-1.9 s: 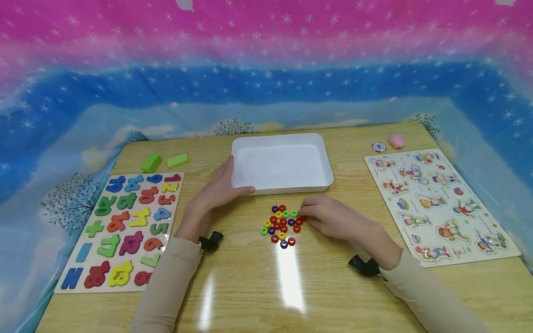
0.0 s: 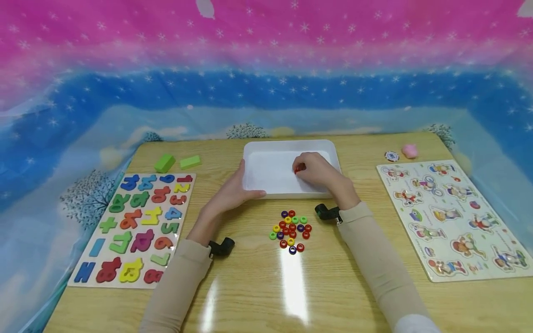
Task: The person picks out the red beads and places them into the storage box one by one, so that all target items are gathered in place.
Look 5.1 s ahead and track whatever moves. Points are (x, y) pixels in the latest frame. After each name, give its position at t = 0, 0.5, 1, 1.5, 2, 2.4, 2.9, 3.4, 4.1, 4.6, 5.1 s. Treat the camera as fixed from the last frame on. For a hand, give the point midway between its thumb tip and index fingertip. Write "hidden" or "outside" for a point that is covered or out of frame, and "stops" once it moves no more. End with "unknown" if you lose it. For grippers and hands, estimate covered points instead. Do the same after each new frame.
red bead: (307, 228) (307, 228) (307, 228) (309, 227) (309, 206) (306, 175) (304, 171) stops
red bead: (306, 235) (306, 235) (306, 235) (306, 235) (306, 235) (306, 235) (306, 235) (306, 235) (306, 235) (305, 235) (306, 215)
right hand: (297, 172) (300, 182) (308, 226) (308, 230) (308, 209) (306, 179) (302, 172) (302, 175) (304, 227) (304, 239) (305, 217)

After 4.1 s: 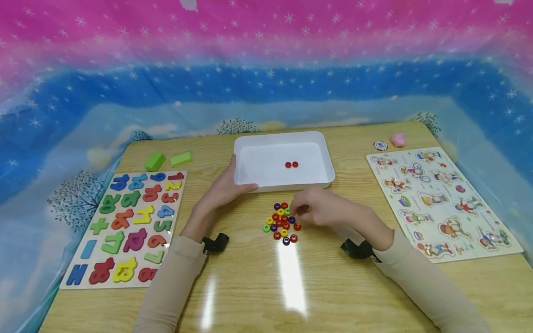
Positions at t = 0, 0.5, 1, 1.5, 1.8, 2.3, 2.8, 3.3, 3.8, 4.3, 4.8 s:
red bead: (297, 227) (297, 227) (297, 207) (296, 171) stops
red bead: (284, 205) (284, 205) (284, 205) (284, 205) (284, 205) (284, 205) (284, 205) (284, 205) (285, 204) (289, 182) (302, 166)
right hand: (296, 218) (297, 231) (296, 209) (295, 174) (295, 170) (294, 171) (286, 201) (284, 205) (285, 207) (289, 186) (301, 169)

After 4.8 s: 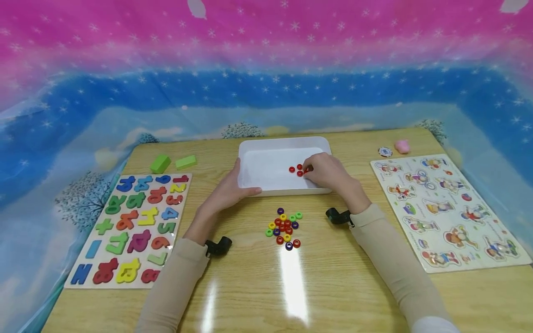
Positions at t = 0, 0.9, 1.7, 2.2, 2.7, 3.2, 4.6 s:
red bead: (287, 223) (287, 223) (287, 223) (286, 221) (293, 178) stops
right hand: (305, 174) (291, 210) (287, 224) (284, 223) (291, 182) (293, 177) (289, 236)

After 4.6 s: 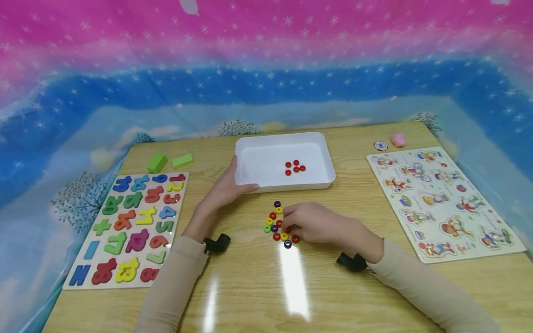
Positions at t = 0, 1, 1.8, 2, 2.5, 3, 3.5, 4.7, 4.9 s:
red bead: (289, 228) (298, 172) stops
red bead: (296, 239) (296, 239) (296, 239) (296, 239) (296, 239) (294, 239) (293, 229) (302, 171) (302, 171)
right hand: (287, 232) (297, 175) (297, 171) (296, 176) (293, 216) (294, 243) (294, 234) (301, 172) (301, 170)

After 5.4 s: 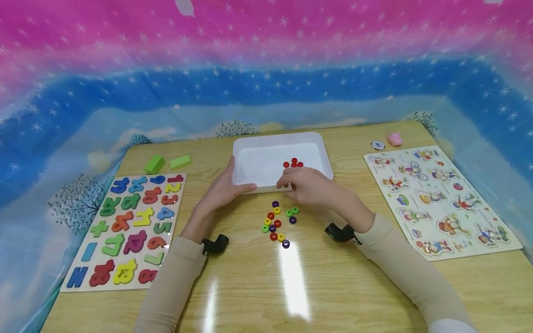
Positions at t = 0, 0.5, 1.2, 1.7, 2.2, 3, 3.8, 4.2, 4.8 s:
red bead: (277, 223) (277, 222) (280, 202) (286, 172) (284, 168) stops
red bead: (271, 216) (271, 216) (271, 216) (271, 216) (271, 216) (271, 216) (271, 215) (278, 183) (282, 161)
right hand: (283, 193) (276, 225) (278, 207) (285, 178) (285, 172) (271, 211) (271, 218) (278, 188) (284, 174)

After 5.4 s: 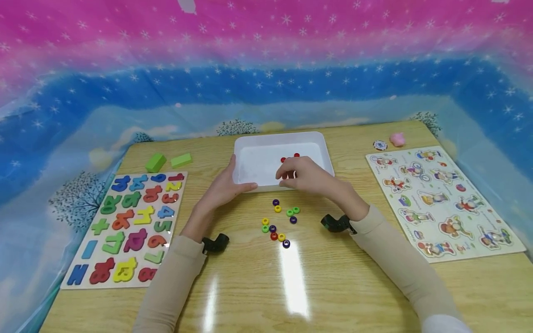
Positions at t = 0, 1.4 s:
red bead: (274, 236) (274, 219)
right hand: (281, 183) (274, 225)

